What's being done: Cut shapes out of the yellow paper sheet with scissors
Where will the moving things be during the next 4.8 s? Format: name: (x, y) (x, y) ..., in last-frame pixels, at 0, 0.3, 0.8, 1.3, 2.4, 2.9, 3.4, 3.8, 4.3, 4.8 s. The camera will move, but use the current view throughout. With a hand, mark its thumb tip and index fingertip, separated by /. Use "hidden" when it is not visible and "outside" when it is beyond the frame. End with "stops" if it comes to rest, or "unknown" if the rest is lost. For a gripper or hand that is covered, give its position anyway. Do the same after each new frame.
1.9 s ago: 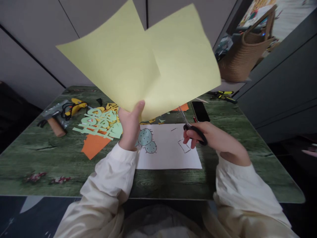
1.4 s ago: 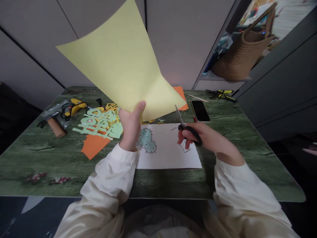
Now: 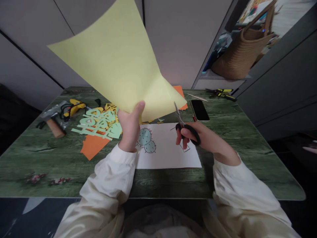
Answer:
large yellow paper sheet: (118, 64) (118, 64) (118, 64) (117, 65) (115, 64) (114, 64) (114, 64) (115, 64) (116, 65) (124, 74)

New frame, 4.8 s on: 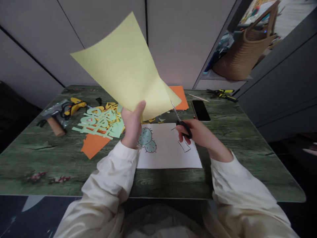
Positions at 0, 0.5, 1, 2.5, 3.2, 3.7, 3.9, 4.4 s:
large yellow paper sheet: (126, 73) (132, 79) (134, 83) (136, 82) (135, 81) (139, 82) stops
second yellow paper piece: (173, 97) (171, 100) (172, 98) (176, 100) (175, 99) (178, 102) stops
left hand: (145, 101)/(137, 94) (146, 102)/(140, 97) (145, 102)/(140, 97) (148, 103)/(142, 97) (149, 103)/(142, 96) (152, 105)/(144, 98) stops

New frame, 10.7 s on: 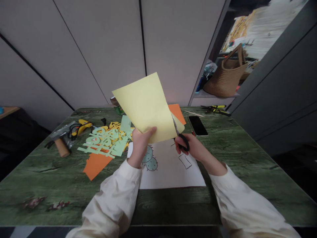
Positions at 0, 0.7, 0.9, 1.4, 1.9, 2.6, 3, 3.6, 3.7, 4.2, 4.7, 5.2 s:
large yellow paper sheet: (148, 108) (147, 109) (147, 108) (147, 109) (149, 109) (150, 109) (151, 110) (152, 110) stops
right hand: (174, 137)/(178, 149) (174, 138)/(179, 150) (174, 138)/(180, 150) (174, 138)/(180, 150) (174, 137)/(179, 148) (175, 137)/(179, 148) (175, 136)/(179, 147) (175, 136)/(178, 146) (175, 136)/(179, 146) (175, 136)/(177, 144) (175, 136)/(175, 141) (175, 136)/(175, 141)

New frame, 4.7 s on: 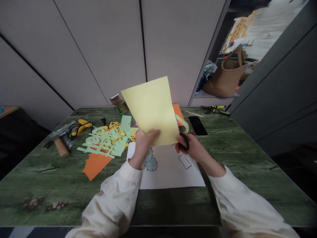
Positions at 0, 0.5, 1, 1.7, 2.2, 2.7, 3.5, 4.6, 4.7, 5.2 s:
large yellow paper sheet: (153, 111) (153, 112) (155, 112) (155, 113) (155, 113) (156, 114) (156, 114) (155, 114) (157, 115) (157, 126)
black-handled scissors: (181, 136) (182, 135) (182, 135) (183, 135) (183, 135) (183, 135) (183, 135) (182, 133) (182, 132) (188, 131)
left hand: (160, 130)/(155, 126) (160, 130)/(155, 126) (161, 131)/(156, 127) (161, 131)/(157, 127) (161, 132)/(157, 128) (162, 132)/(157, 128) (161, 132)/(157, 128) (160, 131)/(157, 128) (160, 131)/(156, 127) (152, 135)/(154, 132)
right hand: (175, 136)/(175, 142) (175, 136)/(175, 142) (177, 135)/(177, 142) (178, 134)/(177, 145) (178, 134)/(177, 145) (179, 134)/(177, 145) (178, 134)/(177, 145) (176, 133)/(177, 144) (177, 132)/(177, 144) (186, 138)/(188, 139)

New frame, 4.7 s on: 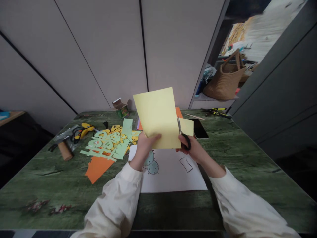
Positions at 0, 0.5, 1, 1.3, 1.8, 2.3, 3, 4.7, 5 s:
large yellow paper sheet: (158, 118) (158, 129) (157, 146) (159, 148) (150, 153) (156, 154) (157, 155) (157, 154) (160, 160)
second yellow paper piece: (187, 128) (187, 128) (187, 128) (187, 128) (187, 128) (180, 125) (172, 130) stops
black-handled scissors: (182, 135) (188, 134) (188, 140) stops
left hand: (161, 134)/(157, 130) (153, 138)/(155, 135) (148, 165)/(154, 153) (147, 166)/(155, 153) (145, 159)/(152, 148) (152, 152)/(153, 150) (153, 152)/(154, 150) (153, 152)/(154, 150) (157, 156)/(159, 154)
right hand: (178, 135)/(178, 146) (186, 140)/(189, 142) (190, 143)/(191, 142) (173, 148)/(173, 136) (164, 158)/(155, 153) (183, 137)/(184, 131) (203, 131)/(208, 131) (209, 126)/(207, 131) (196, 125)/(197, 125)

